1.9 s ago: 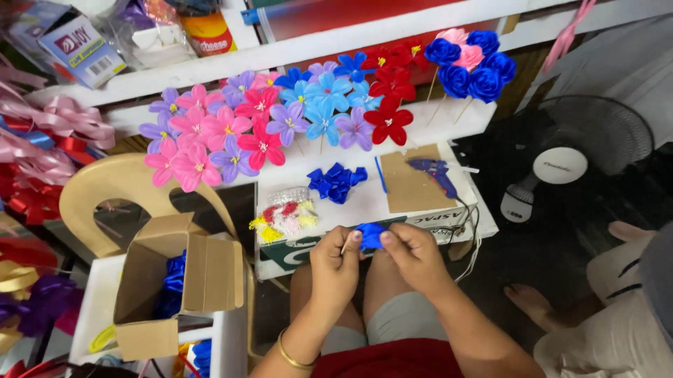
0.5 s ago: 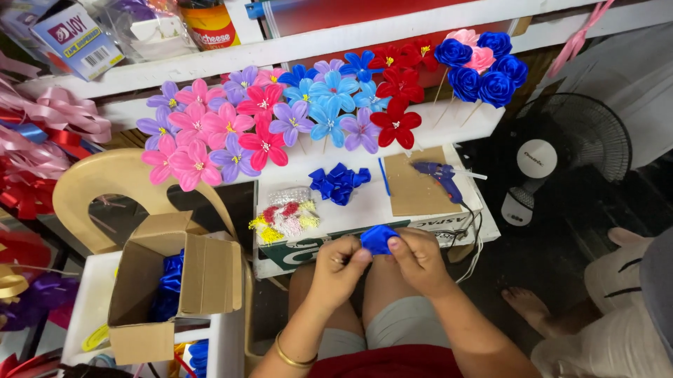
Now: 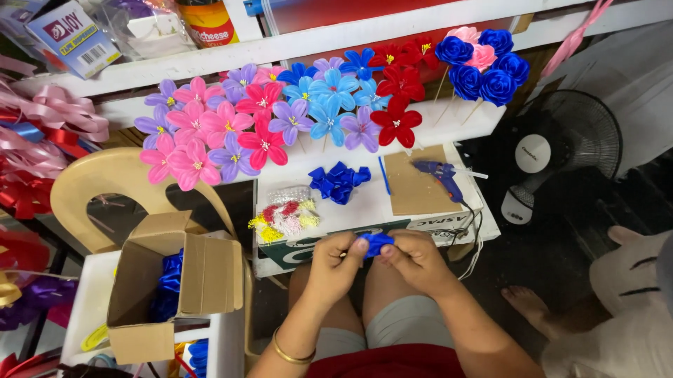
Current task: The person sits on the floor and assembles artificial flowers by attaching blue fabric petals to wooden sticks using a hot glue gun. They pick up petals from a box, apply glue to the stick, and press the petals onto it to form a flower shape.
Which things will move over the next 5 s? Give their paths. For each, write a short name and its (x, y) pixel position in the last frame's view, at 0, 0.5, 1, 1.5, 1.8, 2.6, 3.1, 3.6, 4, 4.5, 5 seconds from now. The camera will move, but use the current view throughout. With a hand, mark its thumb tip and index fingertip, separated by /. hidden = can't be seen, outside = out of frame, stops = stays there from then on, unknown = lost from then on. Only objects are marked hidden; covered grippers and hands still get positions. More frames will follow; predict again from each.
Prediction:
blue satin petal: (375, 244) (372, 248) (366, 244) (346, 241) (339, 249) (354, 248) (351, 249) stops
wooden stick: (342, 257) (336, 267) (320, 258) (311, 255) (302, 259) (313, 262) (311, 262) (309, 261) (308, 261) stops
blue hot glue gun: (441, 175) (441, 175) (441, 175) (441, 175) (438, 173) (421, 266) (397, 269) (391, 266) (389, 271) stops
left hand: (367, 239)/(361, 264) (359, 238)/(360, 268) (350, 239)/(359, 251) (335, 245)/(342, 241) (332, 255)/(335, 250) (340, 255)/(351, 253) (336, 257)/(348, 254) stops
right hand: (379, 243)/(389, 269) (385, 237)/(383, 261) (374, 239)/(385, 262) (454, 204)/(449, 215) (440, 188)/(463, 171) (422, 283)/(423, 263) (401, 285)/(409, 276) (399, 282)/(413, 281) (400, 286)/(413, 281) (403, 288)/(418, 284) (406, 287)/(416, 279)

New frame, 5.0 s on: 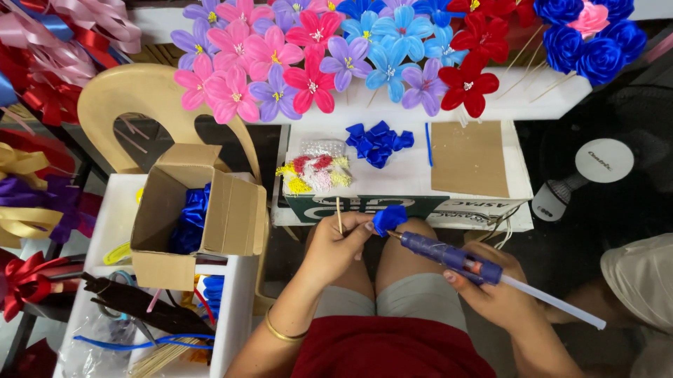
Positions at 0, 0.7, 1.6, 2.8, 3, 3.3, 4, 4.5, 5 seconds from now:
blue satin petal: (389, 218) (376, 227) (393, 226) (378, 254) (377, 256) (375, 256) (370, 311) (364, 293) (369, 284)
wooden stick: (340, 222) (328, 229) (360, 263) (390, 276) (391, 278) (390, 278) (391, 316) (396, 310) (398, 304)
blue hot glue gun: (451, 257) (483, 155) (488, 172) stops
left hand: (370, 224)/(383, 226) (356, 233)/(365, 228) (373, 234)/(383, 234) (357, 268)/(367, 255) (356, 270)/(364, 255) (352, 269)/(361, 251) (379, 340)/(350, 335) (378, 323)/(347, 323) (376, 309)/(367, 314)
right hand: (446, 272)/(457, 265) (474, 157)/(487, 164) (374, 292)/(377, 280) (420, 304)/(405, 285) (420, 305)/(404, 286) (417, 305)/(400, 285) (423, 326)/(404, 316) (417, 322)/(399, 306) (424, 319)/(405, 302)

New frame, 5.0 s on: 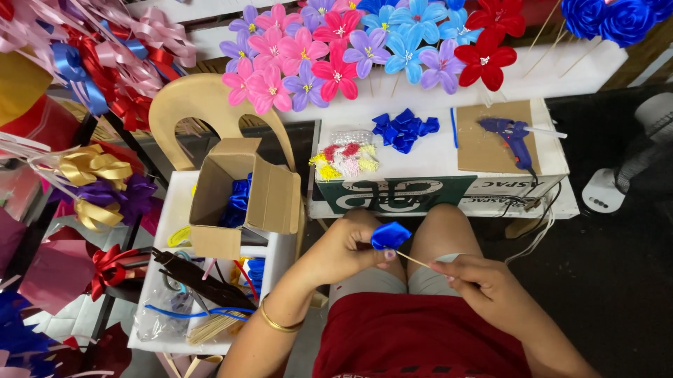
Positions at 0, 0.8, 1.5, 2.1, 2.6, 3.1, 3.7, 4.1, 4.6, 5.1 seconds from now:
wooden stick: (423, 265) (427, 264) (433, 264) stops
left hand: (397, 258)/(390, 263) (399, 252)/(401, 259) (399, 253)/(403, 254) stops
right hand: (449, 279)/(429, 261) (454, 283)/(434, 263) (458, 283)/(440, 260) stops

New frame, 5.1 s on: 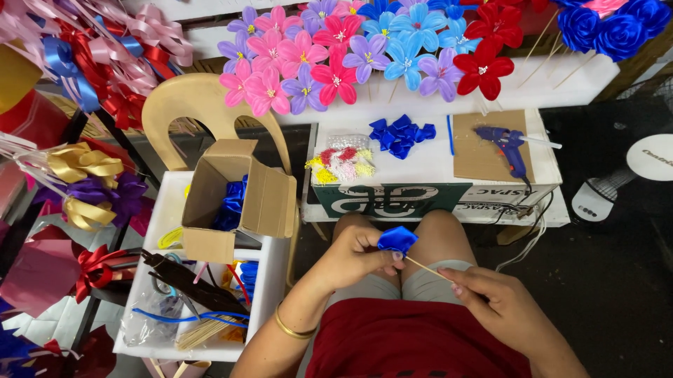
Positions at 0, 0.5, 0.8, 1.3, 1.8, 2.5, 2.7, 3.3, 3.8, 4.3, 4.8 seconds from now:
blue satin petal: (397, 239) (396, 238) (399, 232) (398, 233) (398, 231) (403, 226) (404, 227) (403, 227) (396, 231) (406, 228) (406, 230)
wooden stick: (433, 272) (430, 269) (432, 267) (431, 268) (431, 266) (432, 267) (425, 272) (423, 276) (420, 280) (424, 277) (419, 281)
left hand: (400, 259)/(402, 260) (398, 258)/(401, 260) (402, 253)/(408, 255) (399, 250)/(405, 259) (393, 243)/(399, 250) (404, 247)/(407, 249) (402, 245)/(403, 252) (391, 236)/(398, 240) (385, 236)/(390, 260) (400, 246)/(405, 249) (403, 247)/(400, 255)
right hand: (455, 293)/(439, 268) (454, 287)/(435, 265) (457, 286)/(440, 264) (454, 290)/(437, 267) (454, 287)/(437, 263) (450, 287)/(439, 265) (440, 296)/(428, 271) (432, 297)/(425, 275) (431, 299)/(423, 278) (434, 296)/(426, 275) (428, 302)/(421, 279)

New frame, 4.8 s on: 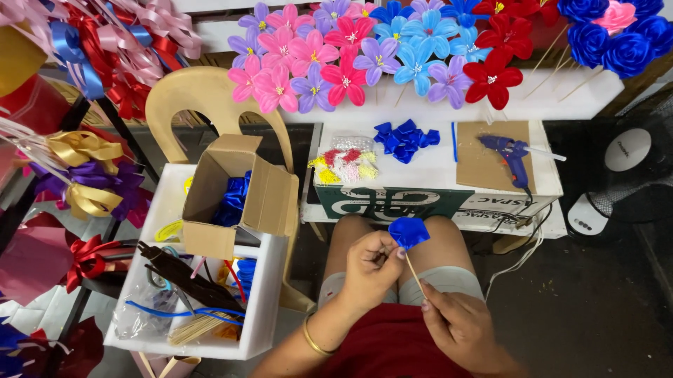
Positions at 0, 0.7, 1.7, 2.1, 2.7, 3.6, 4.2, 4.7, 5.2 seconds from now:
blue satin petal: (408, 232) (435, 243) (405, 228) (409, 215) (404, 205) (403, 205) (403, 206) (404, 211) (417, 220)
wooden stick: (419, 283) (392, 295) (379, 278) (377, 268) (378, 266) (377, 267) (377, 263) (377, 266) (384, 275)
blue hot glue gun: (509, 153) (509, 153) (509, 153) (499, 144) (476, 214) (466, 223) (492, 203) (505, 148) (507, 149)
left hand: (404, 249)/(402, 257) (413, 254)/(426, 252) (385, 247)/(390, 232) (391, 237)/(399, 219) (392, 229)/(396, 210) (389, 230)/(394, 211) (385, 226)/(390, 211) (388, 231)/(394, 218) (398, 238)/(406, 226)
right hand: (426, 304)/(421, 281) (449, 256)/(437, 258) (498, 190)/(501, 194) (487, 154)/(500, 155) (471, 238)/(481, 229) (463, 243)/(479, 239) (488, 220)/(497, 222) (495, 154)/(507, 157) (465, 213)/(449, 213)

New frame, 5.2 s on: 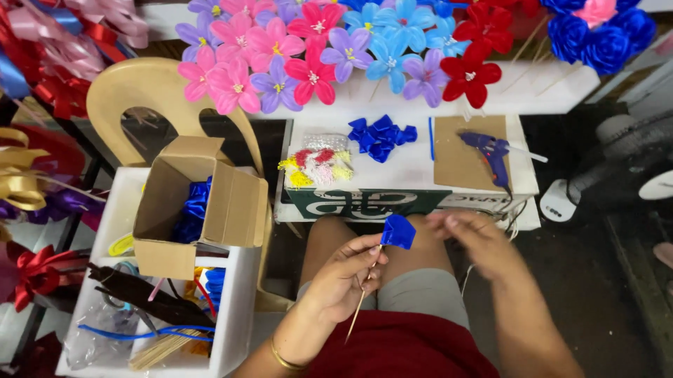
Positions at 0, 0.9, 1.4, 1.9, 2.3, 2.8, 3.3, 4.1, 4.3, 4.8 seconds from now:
blue satin petal: (397, 232) (396, 242) (398, 241) (399, 244) (401, 246) (409, 252) (409, 256) (410, 263) (408, 265) (401, 272)
wooden stick: (364, 292) (369, 269) (378, 257) (381, 260) (386, 264) (393, 269) (391, 274) hidden hidden hidden
left hand: (378, 252)/(386, 238) (379, 258)/(383, 244) (380, 257)/(385, 243) (385, 260)/(387, 247) (391, 261)/(391, 251) (397, 269)/(402, 268) (397, 274)/(398, 274) (396, 278)/(391, 286) stops
right hand: (447, 221)/(431, 220) (404, 251)/(399, 262) (407, 255)/(391, 257) (399, 256)/(393, 254) (401, 255)/(396, 254) (401, 265)/(398, 255) (400, 270)/(396, 264) (393, 272)/(391, 268) (391, 272)/(389, 272) (387, 280)/(386, 282)

